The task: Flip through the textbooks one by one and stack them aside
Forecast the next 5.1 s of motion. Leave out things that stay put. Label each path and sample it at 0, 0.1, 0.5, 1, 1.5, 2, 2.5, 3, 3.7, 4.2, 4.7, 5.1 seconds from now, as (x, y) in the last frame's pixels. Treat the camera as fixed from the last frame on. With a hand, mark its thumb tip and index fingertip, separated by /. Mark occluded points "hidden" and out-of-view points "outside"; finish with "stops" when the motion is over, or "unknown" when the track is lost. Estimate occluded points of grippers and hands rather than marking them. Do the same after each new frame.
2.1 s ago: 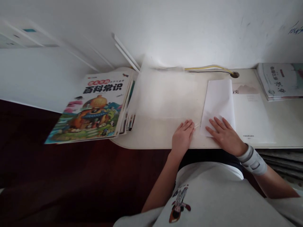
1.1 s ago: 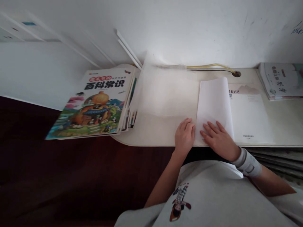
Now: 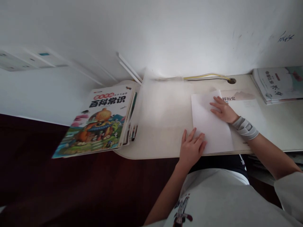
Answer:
left hand: (204, 143)/(205, 136) (203, 142)/(205, 136) (199, 143)/(205, 135) (200, 144)/(204, 134) (227, 168)/(222, 146) (234, 166)/(223, 139) (230, 176)/(224, 149) (235, 171)/(231, 144) (229, 179)/(226, 152) (232, 169)/(228, 144) (225, 169)/(226, 153) (189, 155)/(188, 144)
right hand: (212, 110)/(209, 104) (212, 109)/(210, 102) (212, 111)/(210, 104) (212, 110)/(210, 102) (214, 108)/(212, 99) (213, 111)/(212, 98) (215, 111)/(211, 100) (214, 111)/(212, 98) (217, 111)/(212, 98) (216, 110)/(213, 99) (206, 146)/(197, 142) (206, 159)/(199, 146)

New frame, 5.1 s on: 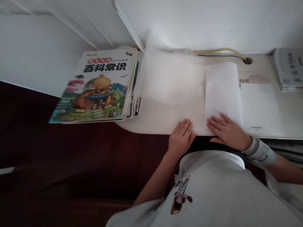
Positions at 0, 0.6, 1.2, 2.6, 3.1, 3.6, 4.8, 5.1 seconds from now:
pink history textbook: (239, 101) (239, 101) (240, 101) (239, 102) (239, 102) (238, 103) (233, 103) (232, 104)
left hand: (194, 134)/(194, 123) (194, 133)/(194, 124) (195, 126)/(202, 122) (204, 121)/(205, 119) (201, 122)/(202, 123) (201, 123)/(202, 124) (227, 129)/(231, 120) (223, 129)/(228, 119)
right hand: (211, 139)/(205, 126) (207, 146)/(204, 126) (207, 143)/(204, 125) (203, 144)/(201, 126) (205, 142)/(200, 126) (205, 144)/(199, 128) (217, 86)/(221, 70) (218, 84)/(222, 72)

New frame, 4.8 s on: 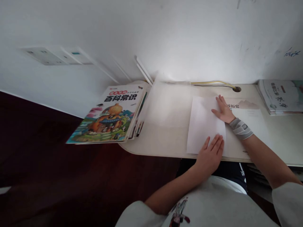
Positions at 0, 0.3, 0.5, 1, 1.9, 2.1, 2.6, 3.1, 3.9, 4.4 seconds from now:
left hand: (220, 152)/(224, 142) (217, 152)/(221, 142) (212, 151)/(216, 141) (216, 153)/(220, 143) (204, 153)/(210, 142) (204, 153)/(210, 143) (202, 152)/(207, 142) (186, 141)/(178, 128) (166, 139)/(159, 124) (177, 130)/(172, 115)
right hand: (212, 110)/(215, 97) (212, 109)/(216, 97) (210, 112)/(211, 99) (211, 113)/(212, 101) (208, 115)/(210, 101) (207, 118)/(208, 103) (207, 115)/(209, 102) (206, 118)/(207, 104) (206, 157)/(200, 147) (214, 153)/(216, 131)

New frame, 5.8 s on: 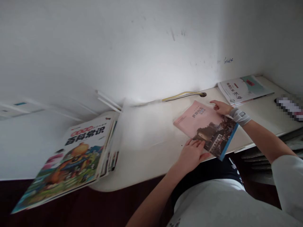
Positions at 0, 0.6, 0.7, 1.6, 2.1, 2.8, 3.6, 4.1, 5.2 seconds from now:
pink history textbook: (206, 128) (206, 137) (205, 135) (205, 132) (208, 132) (206, 133) (205, 133) stops
left hand: (210, 154)/(206, 143) (179, 117)/(176, 116) (181, 115)/(180, 116) (179, 116)/(178, 113) (199, 124)/(194, 117) (203, 124)/(200, 114) (182, 121)/(177, 118) (181, 115)/(176, 108) (174, 116)/(174, 114)
right hand: (218, 111)/(210, 103) (209, 114)/(200, 108) (209, 113)/(200, 106) (198, 130)/(198, 119) (213, 119)/(213, 112) (202, 116)/(202, 112) (213, 117)/(215, 110) (211, 117)/(210, 110) (223, 102)/(223, 97)

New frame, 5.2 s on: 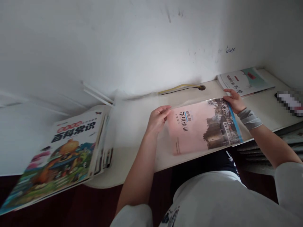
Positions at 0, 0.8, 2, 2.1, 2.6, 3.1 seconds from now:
left hand: (171, 111)/(171, 108) (178, 110)/(174, 115) (196, 108)/(193, 112) (196, 109)/(192, 113) (197, 108)/(197, 110) (204, 114)/(202, 107)
right hand: (223, 96)/(223, 91) (220, 101)/(226, 106) (205, 107)/(204, 107) (205, 107)/(205, 108) (205, 106)/(207, 105) (208, 105)/(208, 101)

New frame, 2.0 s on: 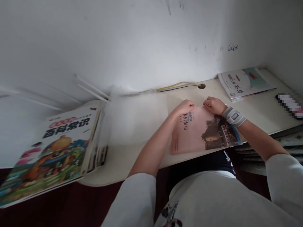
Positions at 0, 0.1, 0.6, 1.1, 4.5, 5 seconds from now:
pink history textbook: (205, 129) (204, 129) (205, 130) (205, 129) hidden (223, 91)
left hand: (195, 107)/(191, 111) (195, 108)/(191, 112) (196, 108)/(196, 109) (203, 113)/(201, 107) (186, 146)/(186, 138) (183, 148)/(184, 139)
right hand: (204, 106)/(204, 106) (204, 106)/(204, 107) (204, 105)/(206, 105) (207, 104)/(207, 100) unknown

